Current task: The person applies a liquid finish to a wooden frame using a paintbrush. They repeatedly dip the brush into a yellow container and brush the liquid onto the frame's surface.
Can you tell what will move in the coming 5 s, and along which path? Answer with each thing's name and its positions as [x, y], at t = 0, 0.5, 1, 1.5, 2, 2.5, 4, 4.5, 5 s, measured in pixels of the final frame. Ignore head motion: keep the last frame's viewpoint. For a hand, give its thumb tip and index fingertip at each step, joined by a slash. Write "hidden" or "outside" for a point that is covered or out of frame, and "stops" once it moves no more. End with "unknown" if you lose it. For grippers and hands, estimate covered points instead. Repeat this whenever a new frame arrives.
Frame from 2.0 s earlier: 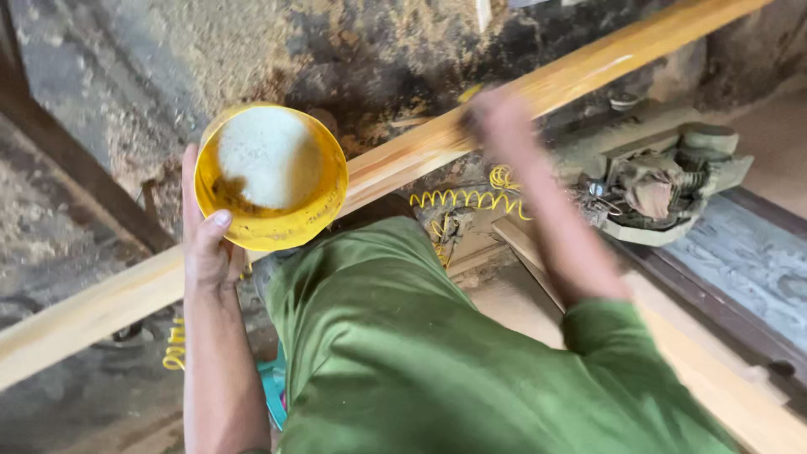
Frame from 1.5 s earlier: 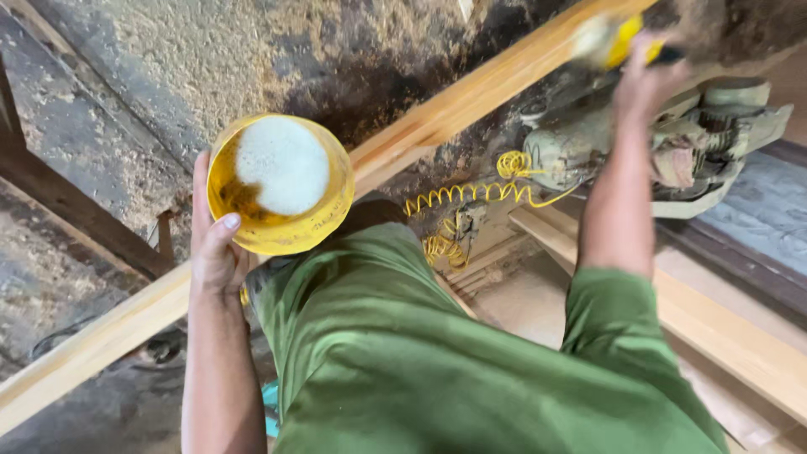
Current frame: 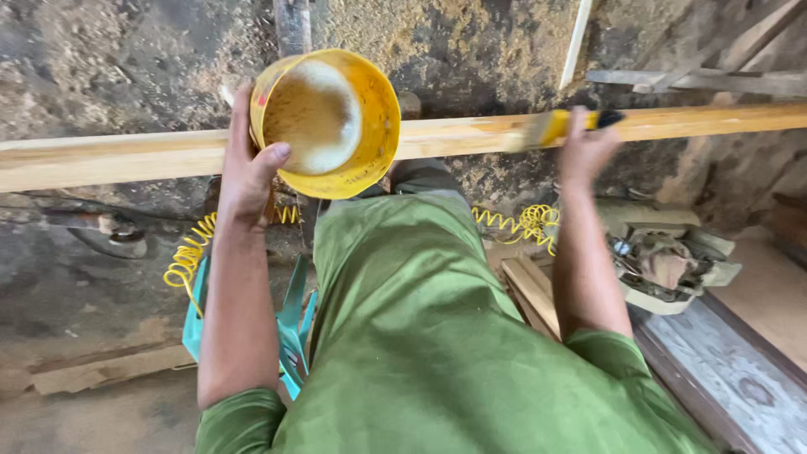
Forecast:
yellow plastic container: [325, 124] [394, 70] [355, 80] [252, 93] [90, 112] [102, 116] [175, 89] [250, 90] outside
paintbrush with yellow and black handle: [557, 126] [439, 72] [480, 71] [516, 101] [319, 83] hidden [606, 129] [409, 105] [213, 72]
left hand: [291, 154]/[253, 79] [374, 105]/[314, 41] [330, 122]/[269, 74] [213, 139]/[189, 83] outside/[1, 52] outside/[26, 59] [98, 101]/[120, 28] [181, 97]/[201, 27] outside
right hand: [581, 101]/[582, 117] [439, 79]/[453, 74] [515, 38]/[511, 57] [534, 73]/[541, 77] [321, 53]/[335, 70] [472, 112]/[473, 99] [651, 106]/[656, 118] [411, 111]/[421, 116] [259, 89]/[272, 105]

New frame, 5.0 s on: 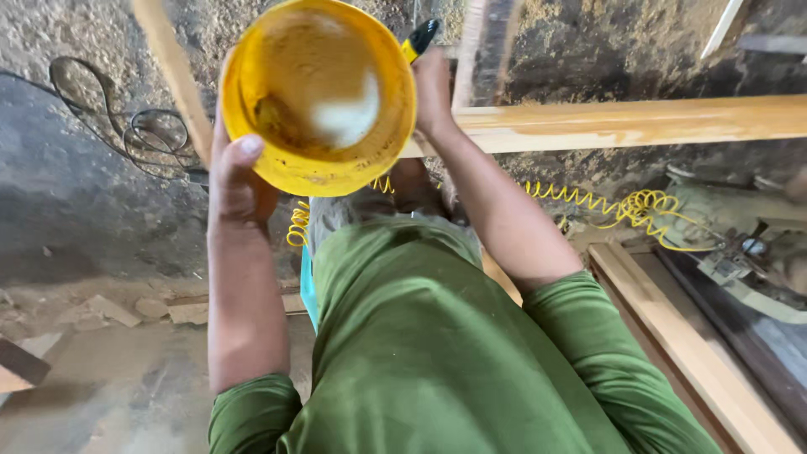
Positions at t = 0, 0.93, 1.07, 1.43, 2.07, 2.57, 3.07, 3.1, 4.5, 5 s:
yellow plastic container: [318, 96] [158, 135] [203, 117] [323, 78] [369, 62] [150, 108] outside outside [24, 78] [58, 98]
paintbrush with yellow and black handle: [409, 53] [480, 90] [618, 94] [488, 57] [691, 88] [325, 83] [365, 99] [398, 96] [480, 84] [454, 111]
left hand: [260, 144]/[253, 58] [83, 182]/[118, 121] [124, 163]/[155, 100] [250, 106]/[270, 39] [306, 83]/[314, 19] [57, 158]/[97, 98] outside outside outside outside
right hand: [450, 71]/[458, 88] [493, 80]/[483, 63] [635, 68]/[642, 83] [487, 62]/[496, 70] [691, 83]/[694, 91] [310, 52]/[333, 74] [382, 81]/[385, 84] [415, 74]/[415, 83] [478, 51]/[485, 66] [467, 89]/[478, 96]

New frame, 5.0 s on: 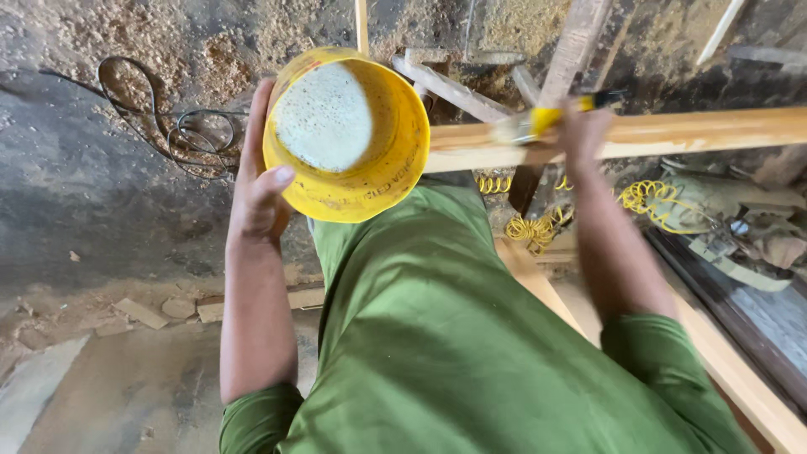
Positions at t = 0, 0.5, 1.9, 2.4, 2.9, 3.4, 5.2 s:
yellow plastic container: [345, 135] [412, 129] [321, 146] [317, 151] [304, 147] [315, 151] [590, 172]
paintbrush with yellow and black handle: [546, 120] [490, 150] [581, 159] [427, 172] [450, 146] [409, 108] [648, 166]
left hand: [294, 175]/[267, 82] [384, 159]/[332, 67] [286, 193]/[236, 116] [277, 209]/[253, 136] [260, 196]/[221, 106] [275, 201]/[233, 110] [579, 198]/[564, 142]
right hand: [562, 102]/[570, 108] [520, 138]/[523, 142] [605, 150]/[624, 153] [444, 167]/[448, 171] [470, 128]/[476, 131] [433, 83]/[444, 95] [638, 177]/[638, 180]

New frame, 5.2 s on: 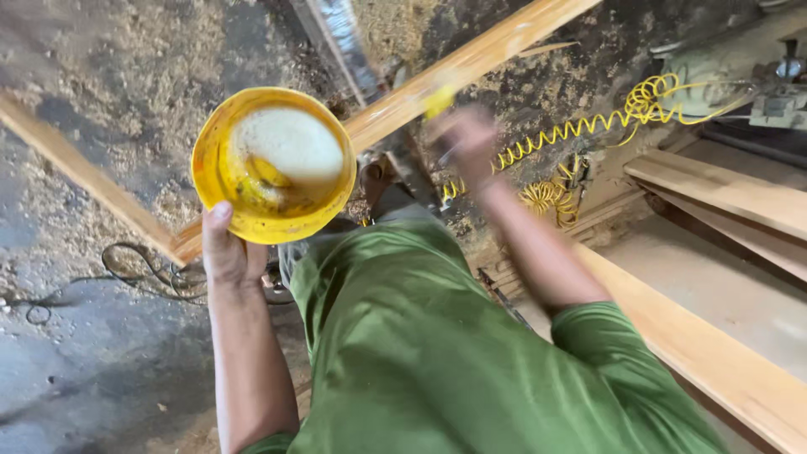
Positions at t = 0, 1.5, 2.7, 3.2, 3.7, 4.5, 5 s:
yellow plastic container: [274, 165] [202, 137] [457, 69] [415, 91] [411, 62] [422, 26] outside
paintbrush with yellow and black handle: [440, 103] outside outside [530, 7] outside outside outside
left hand: [229, 206]/[235, 152] [134, 175]/[141, 118] [443, 110]/[417, 70] [398, 135]/[368, 89] [383, 101]/[336, 63] [411, 67]/[386, 38] outside
right hand: [444, 120]/[439, 124] outside outside outside/[538, 1] outside outside outside

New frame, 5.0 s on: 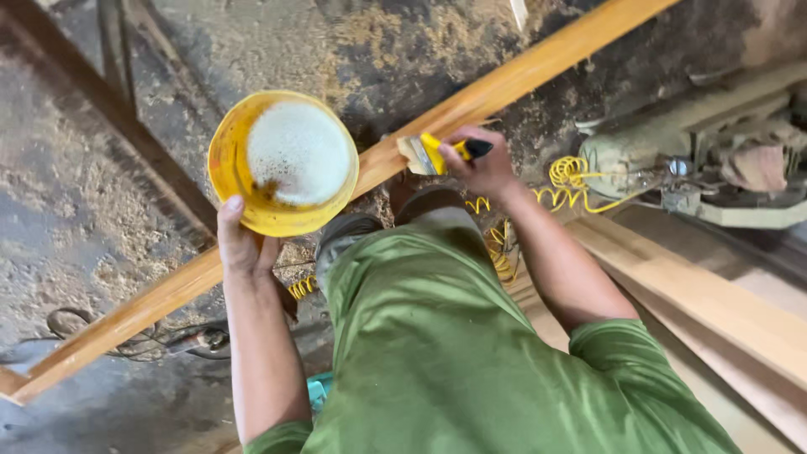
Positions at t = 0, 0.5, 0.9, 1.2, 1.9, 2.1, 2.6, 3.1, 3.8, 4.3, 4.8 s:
yellow plastic container: [282, 163] [357, 137] [340, 145] [329, 135] [364, 197] [393, 237] [372, 303] [310, 369] [207, 400] [198, 391] [202, 387]
paintbrush with yellow and black handle: [435, 153] [468, 139] [649, 49] [470, 113] [556, 87] [580, 80] [492, 161] [327, 378] [216, 396] [224, 365] [199, 359]
left hand: [239, 199]/[258, 155] [320, 169]/[322, 128] [300, 170]/[298, 124] [284, 157]/[270, 99] [340, 233]/[325, 184] [376, 279]/[357, 226] [366, 355]/[350, 313] [315, 408]/[281, 390] [209, 428]/[187, 411] [204, 416]/[178, 401] [208, 416]/[191, 401]
right hand: [451, 150]/[456, 147] [469, 173]/[470, 173] [638, 46]/[637, 56] [479, 133]/[473, 113] [625, 35]/[609, 36] [584, 77]/[591, 70] [494, 162]/[499, 156] [334, 376]/[329, 367] [233, 394]/[225, 390] [244, 364]/[241, 359] [158, 338]/[157, 332]

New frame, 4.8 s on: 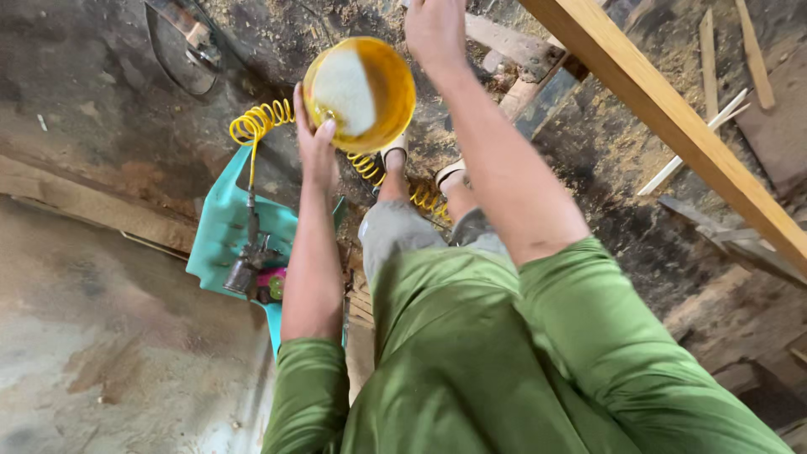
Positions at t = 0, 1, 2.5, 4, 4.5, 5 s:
yellow plastic container: [358, 95] [340, 140] [338, 160] [449, 135] [494, 160] [609, 200]
paintbrush with yellow and black handle: [447, 78] outside [465, 16] [680, 202] [626, 154] [722, 278]
left hand: [333, 125]/[300, 84] [312, 171]/[288, 127] [309, 190]/[298, 152] [415, 148]/[421, 113] [473, 174]/[473, 139] [599, 205]/[599, 151]
right hand: outside [380, 25]/[385, 21] [428, 33]/[445, 22] [651, 203]/[675, 192] [607, 174]/[623, 159] [705, 298]/[723, 284]

